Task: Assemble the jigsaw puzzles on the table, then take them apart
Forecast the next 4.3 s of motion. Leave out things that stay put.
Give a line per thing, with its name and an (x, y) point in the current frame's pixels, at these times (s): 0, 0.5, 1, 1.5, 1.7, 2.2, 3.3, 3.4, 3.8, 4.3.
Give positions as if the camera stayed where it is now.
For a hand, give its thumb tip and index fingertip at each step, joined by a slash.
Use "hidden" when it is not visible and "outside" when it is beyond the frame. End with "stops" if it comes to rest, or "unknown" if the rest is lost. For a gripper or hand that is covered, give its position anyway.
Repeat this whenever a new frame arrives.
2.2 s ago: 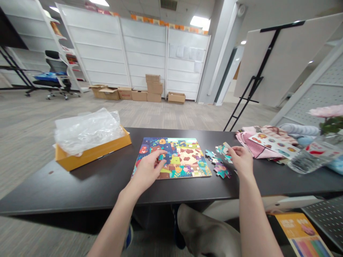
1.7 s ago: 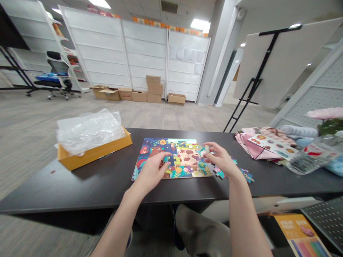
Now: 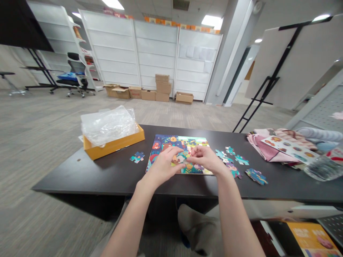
green and yellow jigsaw piece: (183, 157) (185, 158) (186, 161) (183, 164) (192, 165) (205, 166) (203, 167) (203, 167) (204, 167) (192, 166)
left hand: (183, 163)/(184, 154) (179, 167)/(186, 152) (172, 166)/(181, 153) (182, 169)/(187, 157) (193, 171)/(198, 160) (204, 173)/(208, 162) (201, 174)/(203, 164) (203, 174)/(205, 163) (206, 175)/(206, 170) (190, 158)/(194, 155)
right hand: (185, 160)/(193, 157) (188, 159)/(192, 157) (194, 160)/(196, 161) (214, 159)/(212, 159) (213, 159)/(209, 160) (208, 159)/(205, 159) (216, 169)/(210, 163) (216, 170)/(209, 164) (215, 169)/(209, 164) (205, 168)/(203, 163)

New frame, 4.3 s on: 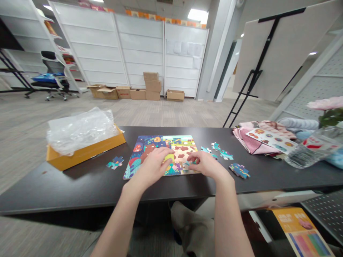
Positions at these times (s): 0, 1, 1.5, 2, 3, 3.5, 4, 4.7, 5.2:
green and yellow jigsaw piece: (174, 168) (168, 169) (168, 169) (169, 169) (169, 169) (168, 170) (165, 170) (164, 171) (162, 169)
left hand: (171, 159)/(176, 155) (151, 175)/(155, 164) (159, 177)/(161, 167) (159, 175)/(162, 168) (169, 177)/(171, 166) (167, 176)/(170, 166) (156, 179)/(157, 166) (157, 180)/(157, 169) (153, 176)/(155, 169)
right hand: (189, 168)/(187, 162) (177, 176)/(174, 170) (175, 174)/(172, 166) (176, 175)/(173, 167) (194, 168)/(190, 161) (208, 159)/(204, 157) (166, 178)/(167, 168) (167, 179)/(165, 167) (162, 178)/(160, 166)

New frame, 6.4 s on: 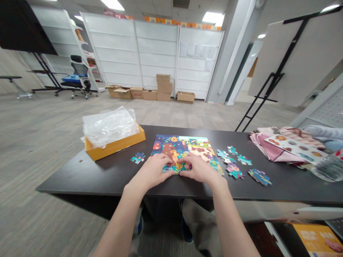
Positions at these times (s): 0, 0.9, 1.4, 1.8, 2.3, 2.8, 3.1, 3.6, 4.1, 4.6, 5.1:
white and teal jigsaw piece: (228, 160) (228, 160) (228, 160) (228, 160) (228, 160) (228, 161) (226, 152) (196, 160) (188, 161) (195, 166) (199, 166)
left hand: (175, 171)/(174, 166) (179, 172)/(178, 169) (185, 174)/(186, 166) (185, 173)/(186, 167) (184, 173)/(187, 167) (184, 174)/(186, 167) (185, 172)/(186, 164) (189, 168)/(193, 158) (188, 167)/(185, 159) (188, 175)/(190, 164) (195, 176)/(197, 169)
right hand: (182, 174)/(178, 164) (187, 171)/(183, 160) (214, 153)/(212, 153) (247, 144)/(246, 143) (244, 161)/(244, 161) (231, 161)/(234, 160) (228, 152)/(227, 148) (199, 160)/(197, 160) (192, 162)/(192, 151) (199, 161)/(198, 162) (202, 162)/(201, 164)

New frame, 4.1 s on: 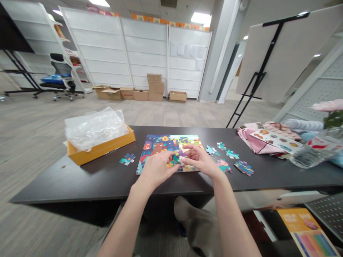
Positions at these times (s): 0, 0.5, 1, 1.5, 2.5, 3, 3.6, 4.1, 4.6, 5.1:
white and teal jigsaw piece: (177, 159) (185, 163) (189, 163) (190, 165) stops
left hand: (178, 165)/(175, 157) (179, 173)/(180, 162) (186, 173)/(188, 167) (184, 170)/(186, 168) (186, 170)/(186, 167) (188, 170)/(185, 168) (187, 171)/(186, 165) (186, 170)/(186, 165) (190, 171)/(194, 166) (190, 171)/(191, 168)
right hand: (182, 160)/(182, 149) (189, 158)/(188, 159) (192, 159)/(191, 161) (197, 170)/(194, 163) (199, 169)/(197, 164) (200, 168)/(197, 163) (199, 168)/(197, 164) (198, 169)/(194, 165) (199, 169)/(194, 164) (211, 150)/(210, 149)

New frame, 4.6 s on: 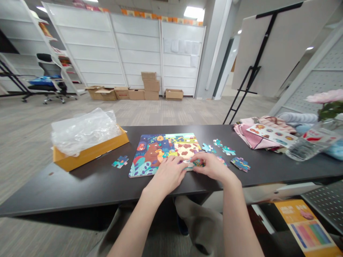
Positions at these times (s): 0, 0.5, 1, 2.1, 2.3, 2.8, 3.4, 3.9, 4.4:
pale turquoise jigsaw piece: (207, 148) (207, 148) (206, 146) (176, 155) (179, 152) (185, 153) (190, 150) (190, 153) (182, 152)
left hand: (186, 171)/(190, 166) (186, 171)/(187, 167) (180, 163)/(183, 156) (174, 155)/(173, 151) (173, 156)/(174, 155) (179, 168)/(179, 164) (181, 172)/(180, 165) stops
right hand: (195, 168)/(190, 163) (207, 148)/(206, 147) (206, 149)/(211, 144) (178, 156)/(180, 147) (181, 151)/(184, 148) (187, 152)/(188, 150) (192, 149)/(193, 147) (192, 152)/(193, 150) (184, 150)/(185, 149)

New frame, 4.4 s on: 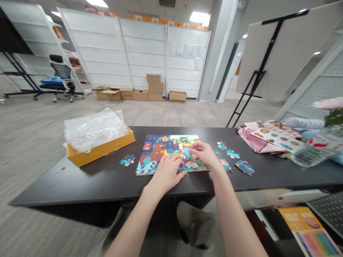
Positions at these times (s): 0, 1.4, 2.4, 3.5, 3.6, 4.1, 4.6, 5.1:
pale turquoise jigsaw piece: (187, 153) (186, 155) (214, 153) stops
dark teal jigsaw piece: (221, 146) (221, 146) (221, 146) (210, 139) (202, 143) (176, 152) (177, 149) (176, 149)
left hand: (185, 172)/(184, 167) (185, 171)/(185, 164) (181, 168)/(183, 161) (172, 160)/(173, 156) (175, 159)/(176, 156) (175, 157)/(175, 152) (176, 158)/(176, 153) (171, 156)/(173, 153)
right hand: (189, 151)/(190, 150) (191, 160)/(190, 161) (218, 146)/(226, 146) (211, 142)/(212, 139) (204, 144)/(204, 141) (179, 154)/(177, 152) (182, 148)/(183, 145) (181, 147)/(178, 145)

